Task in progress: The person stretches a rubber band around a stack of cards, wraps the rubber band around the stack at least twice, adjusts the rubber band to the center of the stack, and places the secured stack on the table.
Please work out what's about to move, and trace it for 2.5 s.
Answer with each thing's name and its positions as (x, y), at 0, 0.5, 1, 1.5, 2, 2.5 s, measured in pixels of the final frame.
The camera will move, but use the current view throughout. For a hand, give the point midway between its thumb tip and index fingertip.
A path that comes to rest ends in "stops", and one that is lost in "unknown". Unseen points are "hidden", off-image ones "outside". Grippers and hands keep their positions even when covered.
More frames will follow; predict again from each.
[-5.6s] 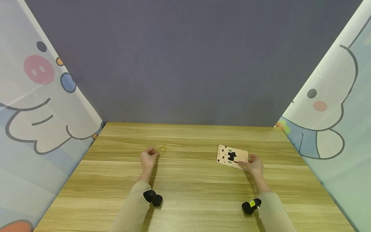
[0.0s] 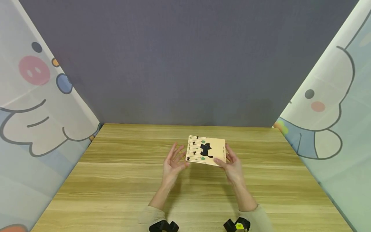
stack of cream cards with a black cat print: (206, 151) (203, 153) (202, 156) (202, 157) (200, 160) (198, 161)
left hand: (180, 156) (183, 153) (184, 150) (185, 145) (184, 136) (181, 131)
right hand: (222, 155) (218, 155) (216, 158) (216, 158) (214, 160) (213, 162)

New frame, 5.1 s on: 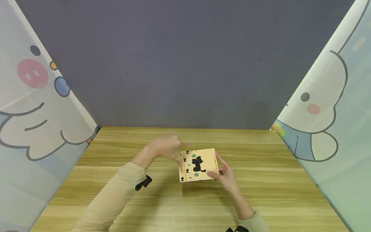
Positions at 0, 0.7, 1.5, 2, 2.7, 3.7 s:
stack of cream cards with a black cat print: (198, 165) (200, 163) (201, 163) (200, 161) (202, 157) (200, 150)
yellow rubber band: (185, 166) (186, 163) (188, 164) (187, 162) (189, 156) (188, 149)
left hand: (187, 158) (188, 164) (191, 166) (189, 166) (189, 165) (183, 166)
right hand: (212, 166) (214, 164) (216, 164) (216, 163) (218, 160) (218, 154)

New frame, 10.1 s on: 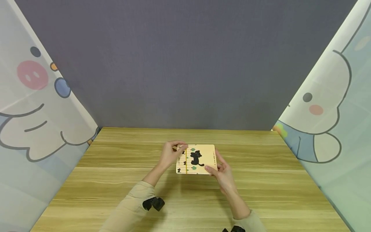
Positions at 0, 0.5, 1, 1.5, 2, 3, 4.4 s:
yellow rubber band: (186, 159) (187, 161) (186, 163) (188, 161) (187, 163) (189, 158) (191, 153)
left hand: (186, 147) (188, 149) (192, 151) (189, 148) (192, 152) (186, 148) (187, 172)

